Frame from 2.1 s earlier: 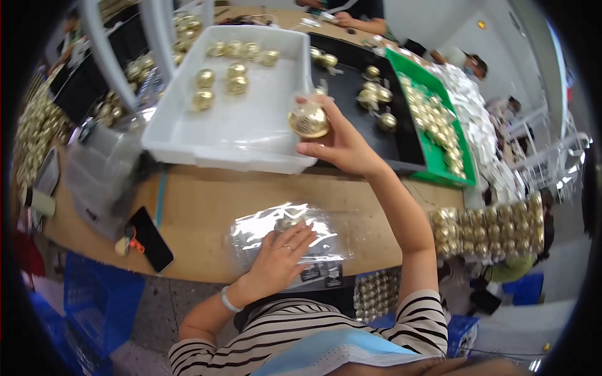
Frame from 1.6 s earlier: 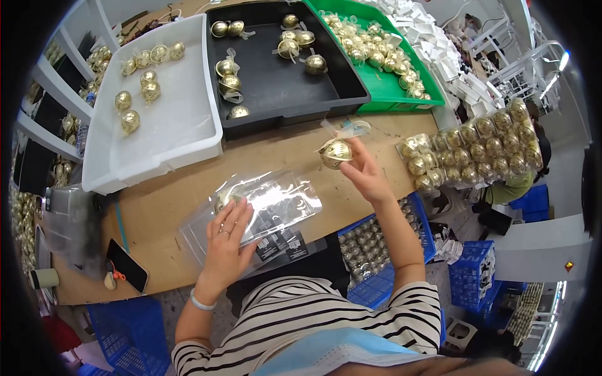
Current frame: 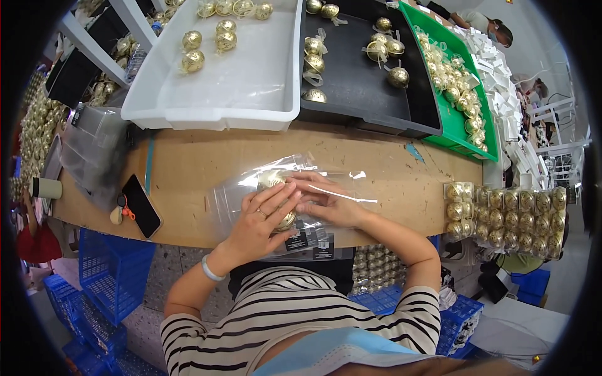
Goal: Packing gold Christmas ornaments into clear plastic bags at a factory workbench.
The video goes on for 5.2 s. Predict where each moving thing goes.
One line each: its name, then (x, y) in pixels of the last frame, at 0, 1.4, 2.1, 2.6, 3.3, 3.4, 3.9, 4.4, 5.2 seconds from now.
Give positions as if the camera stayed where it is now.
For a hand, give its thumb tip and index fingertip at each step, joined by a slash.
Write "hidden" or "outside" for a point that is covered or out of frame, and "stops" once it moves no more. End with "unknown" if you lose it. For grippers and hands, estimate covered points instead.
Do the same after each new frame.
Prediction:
clear plastic package with black label: (296, 205) (303, 204) (308, 203) (310, 203) (303, 199) (303, 201) (304, 199) (303, 199) (309, 199)
gold ball ornament: (313, 64) (353, 69) (392, 179) (397, 189) (331, 191) (340, 205) (305, 188) (308, 182) (308, 182)
left hand: (292, 233)/(300, 195) (295, 232)/(300, 195) (289, 228)/(294, 191) (291, 230)/(295, 192) (291, 227)/(310, 194) (293, 229)/(309, 197) (294, 225)/(317, 198) stops
right hand: (298, 213)/(287, 182) (348, 85)/(354, 55) (375, 191)/(394, 168) (386, 196)/(406, 165) (332, 209)/(331, 174) (345, 220)/(337, 188) (328, 195)/(320, 168) (332, 220)/(305, 217) (382, 80)/(400, 70)

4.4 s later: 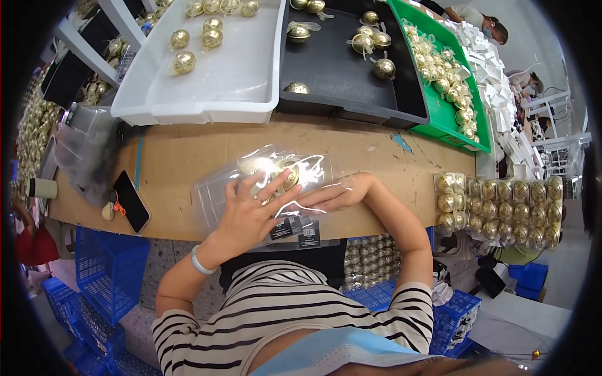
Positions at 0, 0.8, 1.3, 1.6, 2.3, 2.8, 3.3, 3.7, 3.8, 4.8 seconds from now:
gold ball ornament: (384, 69) (377, 71) (394, 142) (325, 187) (286, 206) stops
gold ball ornament: hidden hidden hidden hidden hidden (417, 73) (442, 83) (412, 155) (406, 164) (350, 180)
left hand: (279, 220)/(299, 189) (277, 219)/(298, 190) (275, 221)/(295, 190) (275, 220)/(285, 175) (275, 223)/(300, 196) (271, 224)/(293, 195) (271, 226)/(293, 196) (277, 220)/(295, 188) (280, 219)/(296, 186) (285, 219)/(299, 179)
right hand: (314, 212)/(287, 210) (365, 73)/(383, 62) (381, 160)/(396, 126) (324, 205)/(327, 171) (299, 205)/(293, 186) (412, 86)/(416, 56) (430, 87)/(444, 75) (404, 157)/(411, 136) (387, 164)/(410, 146) (342, 196)/(355, 165)

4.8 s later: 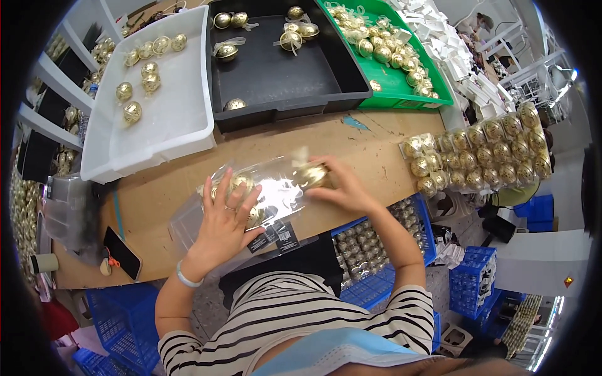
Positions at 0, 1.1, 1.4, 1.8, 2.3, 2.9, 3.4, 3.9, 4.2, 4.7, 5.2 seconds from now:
clear plastic package with black label: (254, 197) (254, 198) (261, 198) (255, 200) (257, 204) (208, 241) (215, 261) (204, 268) (216, 253) (220, 263) (215, 270)
gold ball ornament: (311, 175) (268, 177) (268, 177) (268, 177) (268, 177) (234, 226) (249, 238) (247, 230) (247, 226) (248, 246) hidden
gold ball ornament: (373, 86) (380, 89) (349, 149) (337, 181) (291, 193) (204, 228) (213, 239) (214, 238) (212, 230) (214, 243) (222, 246)
left hand: (261, 230)/(260, 189) (257, 230)/(267, 198) (259, 226)/(270, 195) (257, 225)/(267, 191) (260, 224)/(263, 188) (250, 254)/(174, 228) (247, 257)/(213, 245) (246, 251)/(214, 238) (242, 250)/(208, 236) (241, 258)/(203, 242) (201, 248)/(166, 244)
right hand: (310, 193)/(315, 159) (396, 93)/(384, 76) (343, 163)/(353, 130) (332, 199)/(336, 159) (303, 203)/(288, 174) (256, 252)/(240, 223) (233, 215)/(207, 197) (224, 235)/(190, 224) (225, 231)/(187, 195) (263, 270)/(236, 231) (244, 266)/(226, 224)

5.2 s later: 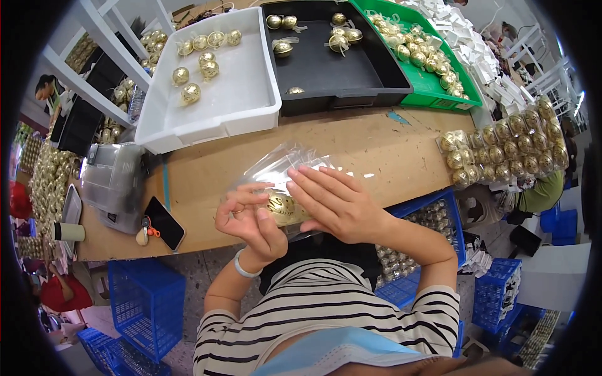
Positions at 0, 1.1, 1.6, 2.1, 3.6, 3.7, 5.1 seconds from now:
clear plastic package with black label: (293, 205) (287, 198) (306, 187) (380, 200) (470, 156) stops
gold ball ornament: hidden (305, 179) (315, 170) hidden hidden hidden hidden
gold ball ornament: (284, 207) (272, 191) (283, 179) hidden hidden hidden hidden
clear plastic package with black label: (292, 174) (292, 174) (292, 174) hidden (304, 188) (301, 183) (310, 208)
left hand: (263, 207)/(232, 195) (268, 200)/(257, 219) (280, 193)/(275, 208) (299, 182)/(291, 168) (286, 147)/(293, 125) (285, 141)/(292, 120) (315, 184)/(290, 150)
right hand: (302, 229)/(293, 183) (312, 189)/(312, 185) (317, 167)/(322, 149) (333, 202)/(338, 153) (319, 175)/(336, 146) (322, 172)/(338, 147) (354, 184)/(363, 159)

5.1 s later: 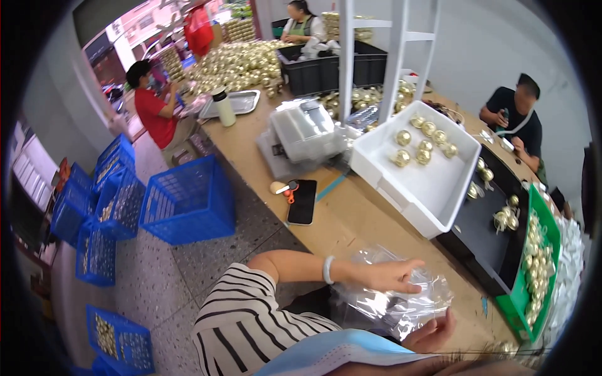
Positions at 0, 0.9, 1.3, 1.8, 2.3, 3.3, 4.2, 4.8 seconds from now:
clear plastic package with black label: (404, 301) (428, 294) (427, 297) (417, 298) (426, 296) (422, 299) (389, 284) (401, 283)
gold ball ornament: (423, 156) (423, 156) (423, 156) (423, 156) (423, 156) (423, 156) (416, 184) (462, 299)
left hand: (416, 292)/(420, 260) (428, 276)/(423, 267) (420, 293)/(425, 275) (417, 262)/(415, 268) (412, 322)/(417, 293) (402, 327)/(408, 302) (369, 305)/(393, 289) (376, 299)/(402, 286)
right hand: (434, 315)/(452, 307) (444, 310)/(457, 275) (441, 305)/(438, 292) (427, 305)/(429, 304) (430, 307)/(439, 300) (437, 302)/(434, 282) (409, 185)/(412, 175) (448, 297)/(467, 293)

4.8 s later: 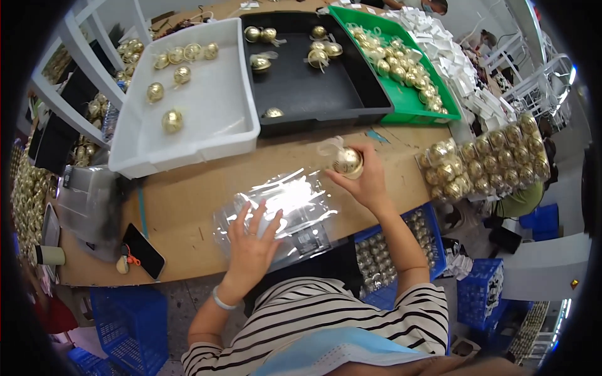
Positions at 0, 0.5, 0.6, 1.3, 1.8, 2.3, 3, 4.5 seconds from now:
clear plastic package with black label: (277, 209) (286, 203) (287, 206) (275, 212) (271, 212) (273, 212) (271, 220) (282, 218)
gold ball ornament: (347, 162) (353, 169) (341, 187) (314, 216) (251, 199) stops
gold ball ornament: (172, 120) (172, 120) (172, 120) (172, 120) (172, 120) (172, 120) (255, 90) (265, 233)
left hand: (277, 242)/(280, 214) (277, 239)/(270, 202) (278, 239)/(270, 200) (268, 241)/(262, 198) (271, 243)/(273, 207) stops
right hand: (332, 171)/(345, 150) (348, 184)/(354, 158) (342, 201)/(341, 173) (326, 229)/(314, 204) (286, 212)/(266, 189) (235, 68)/(227, 55) (254, 112)/(249, 82) (287, 217)/(268, 199)

